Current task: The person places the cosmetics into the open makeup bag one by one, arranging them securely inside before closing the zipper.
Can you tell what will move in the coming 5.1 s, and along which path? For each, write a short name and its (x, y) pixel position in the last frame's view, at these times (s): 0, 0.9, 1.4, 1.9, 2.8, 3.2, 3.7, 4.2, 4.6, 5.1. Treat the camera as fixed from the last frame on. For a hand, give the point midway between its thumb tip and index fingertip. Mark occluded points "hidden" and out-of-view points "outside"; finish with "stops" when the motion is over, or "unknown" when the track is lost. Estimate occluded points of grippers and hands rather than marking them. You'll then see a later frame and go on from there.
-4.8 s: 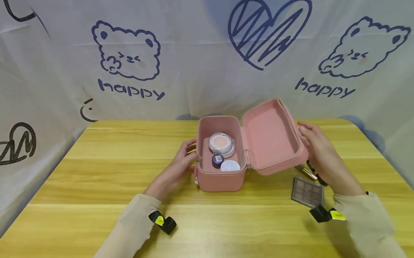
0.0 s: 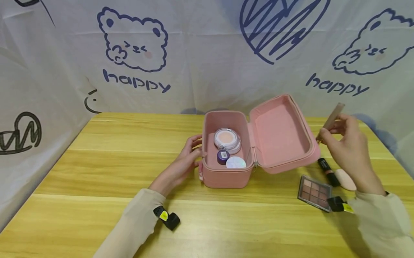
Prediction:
slim brown cosmetic tube with gold end: (330, 123) (336, 106) (343, 104) (326, 98) (270, 121) (255, 129) (244, 138) (240, 143) (239, 144) (235, 153)
right hand: (320, 124) (325, 106) (331, 101) (314, 96) (264, 120) (249, 128) (241, 129) (235, 131) (234, 136) (229, 147)

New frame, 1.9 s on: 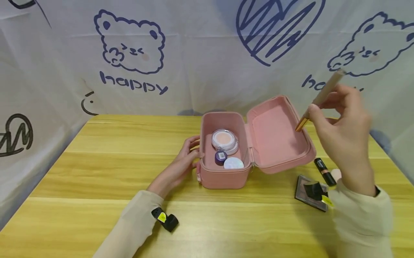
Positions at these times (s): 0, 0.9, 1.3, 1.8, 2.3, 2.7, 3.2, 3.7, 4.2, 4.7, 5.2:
slim brown cosmetic tube with gold end: (321, 100) (266, 123) (252, 130) (241, 139) (237, 144) (236, 145) (232, 154) (214, 157) stops
right hand: (309, 98) (261, 121) (247, 130) (238, 131) (233, 133) (231, 137) (226, 148) (229, 143) (230, 139) (248, 127) (261, 129)

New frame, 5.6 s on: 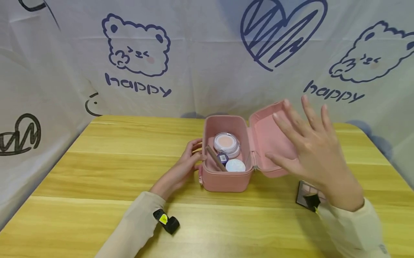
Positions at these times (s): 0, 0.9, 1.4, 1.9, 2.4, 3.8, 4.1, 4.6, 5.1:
round beige powder puff: (345, 185) (345, 185) (345, 185) (345, 185) (345, 185) (342, 176) (341, 175) (342, 172) (346, 169)
right hand: (268, 134) (314, 124) (343, 115) (346, 137) (345, 155) (330, 171) (327, 169) (331, 163) (333, 161)

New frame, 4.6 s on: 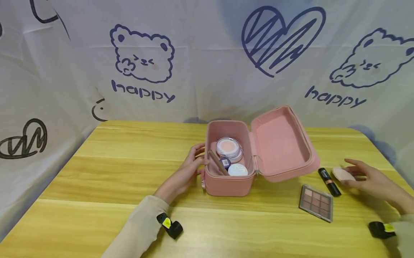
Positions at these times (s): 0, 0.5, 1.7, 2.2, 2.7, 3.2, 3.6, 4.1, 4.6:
round beige powder puff: (344, 176) (348, 172) (352, 146) (350, 140) (338, 133) (324, 136) (299, 133) (277, 137) (261, 139)
right hand: (334, 168) (336, 165) (340, 138) (339, 134) (327, 130) (315, 135) (292, 132) (270, 136) (254, 138)

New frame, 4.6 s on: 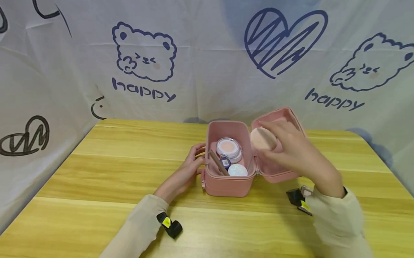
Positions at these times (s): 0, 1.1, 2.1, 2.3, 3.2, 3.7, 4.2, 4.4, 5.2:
round beige powder puff: (263, 140) (240, 143) (234, 146) (234, 146) (230, 164) stops
right hand: (255, 138) (234, 141) (229, 144) (229, 144) (224, 145) (241, 140) (283, 129) (295, 128) (318, 135)

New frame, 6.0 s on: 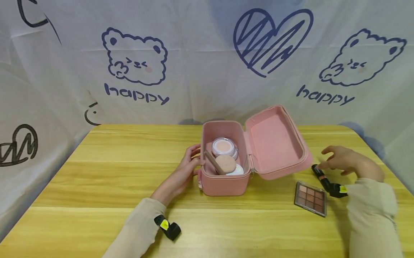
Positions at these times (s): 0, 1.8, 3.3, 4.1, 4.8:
black lipstick tube: (322, 178) (321, 171) (321, 122) (297, 120) (284, 119)
right hand: (313, 159) (309, 163) (315, 117) (296, 115) (282, 115)

